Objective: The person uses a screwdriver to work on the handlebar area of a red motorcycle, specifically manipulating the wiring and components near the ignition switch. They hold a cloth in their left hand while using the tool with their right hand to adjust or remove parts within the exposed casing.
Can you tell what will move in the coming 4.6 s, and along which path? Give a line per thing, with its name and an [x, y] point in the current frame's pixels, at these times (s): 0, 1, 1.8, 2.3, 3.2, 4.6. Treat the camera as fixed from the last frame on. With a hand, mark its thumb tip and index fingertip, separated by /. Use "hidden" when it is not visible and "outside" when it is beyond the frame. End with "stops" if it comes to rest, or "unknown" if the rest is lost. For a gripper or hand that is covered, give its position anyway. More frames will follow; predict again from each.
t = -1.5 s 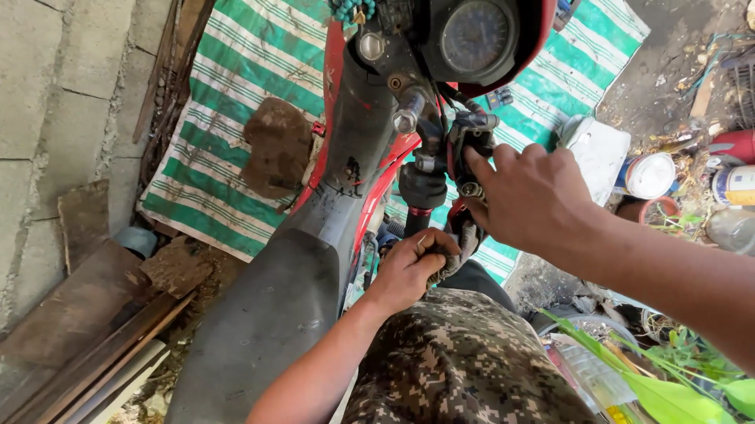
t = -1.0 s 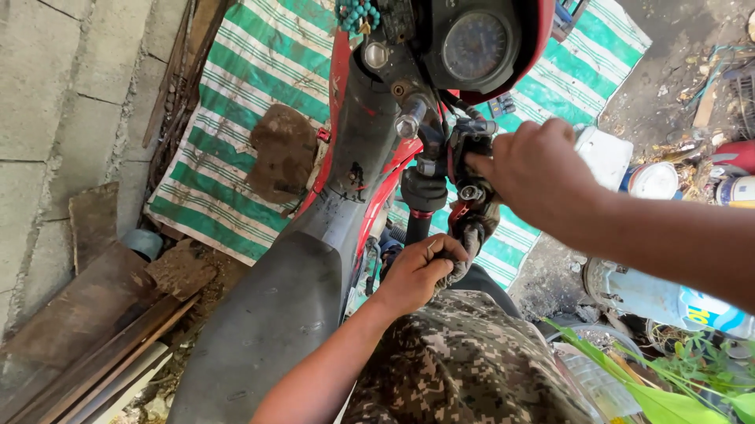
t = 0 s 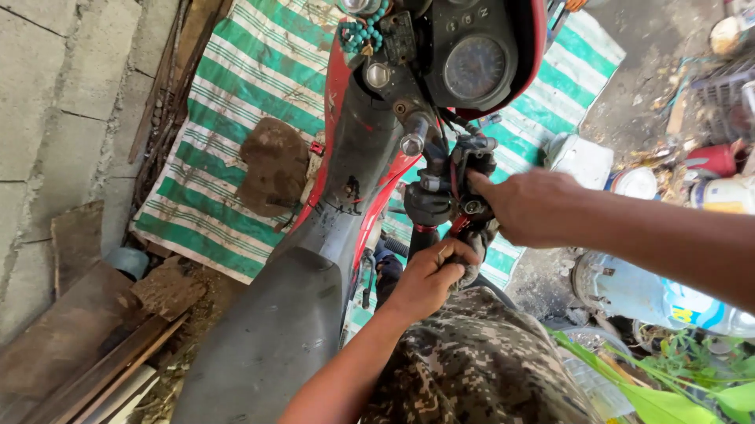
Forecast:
dirty grey rag: [477, 241] [493, 234] [489, 230] [502, 242] [482, 234] [484, 230]
left hand: [457, 269]/[478, 260] [455, 241]/[478, 239] [459, 264]/[474, 260] [463, 263]/[483, 256] [463, 264]/[482, 260] [465, 260]/[481, 250]
right hand: [510, 227]/[481, 182] [515, 236]/[505, 240] [509, 239]/[496, 232] [538, 248]/[525, 244] [486, 208]/[469, 179] [489, 193]/[505, 183]

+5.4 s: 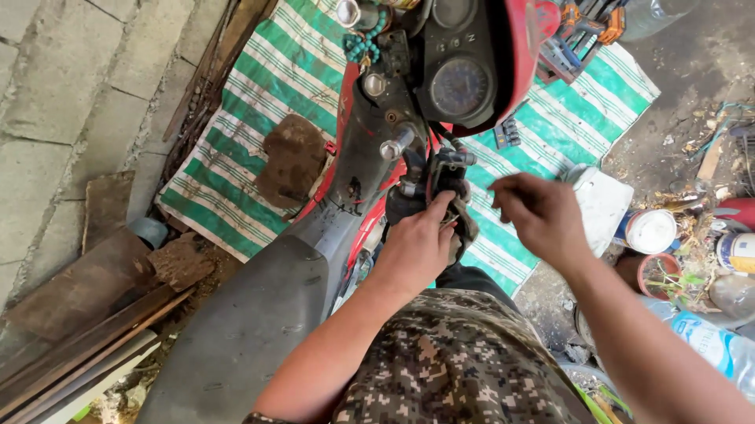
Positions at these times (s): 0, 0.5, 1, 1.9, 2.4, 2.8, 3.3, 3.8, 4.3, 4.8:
dirty grey rag: [460, 218] [466, 224] [465, 232] [459, 225] [455, 223] [452, 223] [454, 227] [451, 231] [455, 230] [457, 224]
yellow-handled hook pick: hidden hidden [435, 272] [471, 217] [469, 219] [466, 222] [475, 198] [469, 224] [466, 213] [479, 203]
left hand: [447, 232]/[452, 195] [450, 230]/[450, 189] [452, 226]/[452, 184] [447, 226]/[433, 188] [441, 226]/[439, 191] [446, 228]/[442, 194] [444, 224]/[447, 195] [447, 224]/[440, 197] [445, 224]/[441, 205] [448, 229]/[443, 203]
right hand: [505, 196]/[489, 186] [430, 290]/[432, 286] [427, 293]/[414, 286] [492, 255]/[478, 212] [484, 252]/[480, 219] [470, 256]/[471, 220] [519, 246]/[482, 201] [476, 249]/[471, 225] [484, 240]/[470, 213] [498, 220]/[474, 197]

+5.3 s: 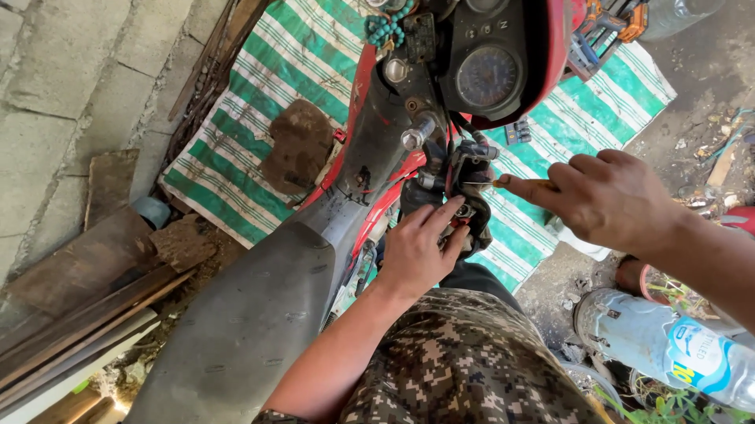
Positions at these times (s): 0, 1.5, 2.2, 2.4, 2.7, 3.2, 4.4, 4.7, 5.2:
dirty grey rag: [475, 218] [482, 225] [471, 202] [468, 196] [469, 208] [469, 211] [473, 221] [468, 220] [516, 194]
yellow-handled hook pick: [507, 184] [530, 264] [482, 206] [469, 207] [475, 203] [486, 196] [498, 199] [487, 189] [600, 248]
left hand: [467, 228]/[462, 199] [491, 260]/[475, 264] [469, 226]/[461, 225] [469, 230]/[455, 227] [467, 224]/[451, 214] [475, 227]/[457, 207] [467, 245]/[465, 226] [460, 249]/[459, 231] [468, 261]/[466, 245]
right hand: [538, 189]/[509, 177] [549, 290]/[523, 261] [484, 226]/[487, 212] [470, 253]/[473, 212] [515, 247]/[489, 212] [503, 237]/[488, 197] [511, 215]/[497, 195] [499, 215]/[495, 202] [605, 279]/[603, 247]

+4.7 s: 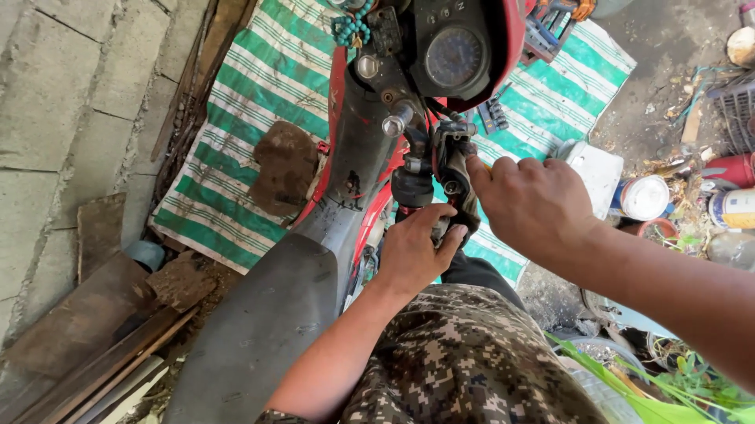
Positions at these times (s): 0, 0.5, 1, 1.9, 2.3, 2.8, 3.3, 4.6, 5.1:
dirty grey rag: [461, 194] [502, 159] [470, 265] [530, 273] [524, 245] [564, 224] [561, 216] [517, 222] [503, 207]
yellow-handled hook pick: [474, 158] [591, 199] [561, 234] [580, 278] [567, 266] [619, 235] [622, 222] [593, 233] [576, 233]
small black brake piston: hidden hidden hidden hidden [531, 271] [574, 249] hidden hidden [531, 244]
left hand: [458, 223]/[454, 207] [468, 231]/[464, 218] [484, 264]/[483, 245] [536, 289]/[544, 259] [531, 266]/[544, 242] [550, 250]/[576, 217] [564, 237]/[575, 211] [526, 240]/[542, 220] [518, 242]/[530, 228]
right hand: [490, 181]/[483, 170] [602, 227]/[594, 197] [567, 245]/[553, 237] [538, 296]/[543, 285] [532, 276]/[526, 269] [586, 254]/[578, 250] [581, 235]/[582, 233] [548, 243]/[552, 235] [542, 252]/[540, 246]

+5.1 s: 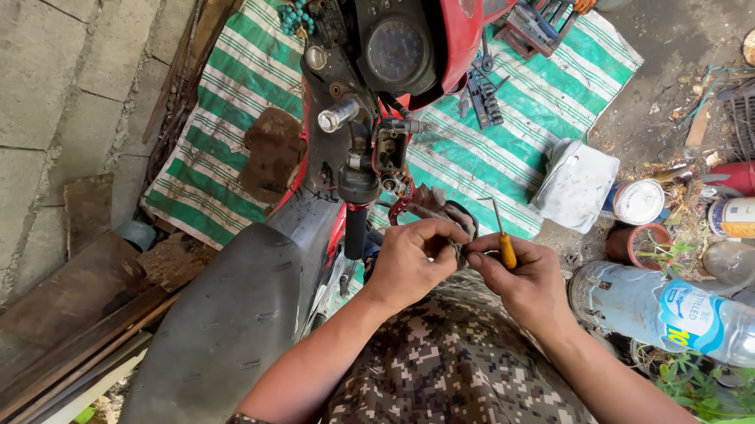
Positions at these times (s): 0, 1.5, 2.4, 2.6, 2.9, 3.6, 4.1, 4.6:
yellow-handled hook pick: [505, 243] [490, 224] [516, 276] [513, 288] [509, 290] [510, 293] [517, 296] [518, 304]
small black brake piston: [462, 251] [459, 251] [453, 255] [454, 256] [455, 257] [464, 264] [468, 269] [467, 274]
left hand: [451, 249]/[463, 235] [446, 250]/[461, 233] [461, 261]/[453, 243] [462, 264]/[452, 248] [466, 264]/[453, 249] [473, 271]/[464, 252] [478, 278]/[470, 255] [476, 284]/[470, 261]
right hand: [470, 260]/[470, 253] [470, 247]/[469, 248] [516, 294]/[503, 267] [515, 304]/[501, 270] [514, 306]/[501, 272] [514, 309]/[501, 276] [520, 312]/[509, 280] [521, 321]/[508, 286]

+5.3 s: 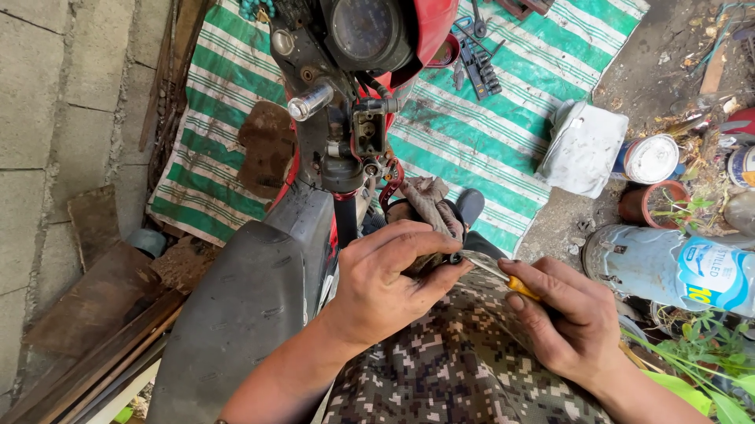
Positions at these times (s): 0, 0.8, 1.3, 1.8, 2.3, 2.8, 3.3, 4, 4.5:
dirty grey rag: [431, 206] [435, 213] [431, 212] [429, 218] [446, 227] [436, 200] [456, 223] [432, 226] [422, 207]
yellow-handled hook pick: [513, 283] [511, 286] [514, 286] [536, 240] [518, 186] [511, 196] [501, 210] [477, 201] [476, 205]
small black brake piston: [454, 258] [452, 264] [454, 265] [446, 261] [418, 226] [431, 231] [444, 237] [414, 214] [431, 216]
left hand: [462, 270]/[457, 244] [454, 274]/[470, 246] [450, 273]/[476, 245] [445, 269]/[465, 246] [424, 235]/[429, 216] [452, 234]/[458, 222] [446, 239]/[452, 219] [418, 216]/[421, 195] [419, 216]/[431, 202]
right hand: [515, 299]/[502, 266] [514, 302]/[498, 269] [516, 302]/[498, 272] [488, 257]/[534, 262] [459, 233]/[500, 219] [450, 246]/[492, 236] [458, 263]/[495, 241] [437, 216]/[437, 212] [435, 221]/[439, 216]

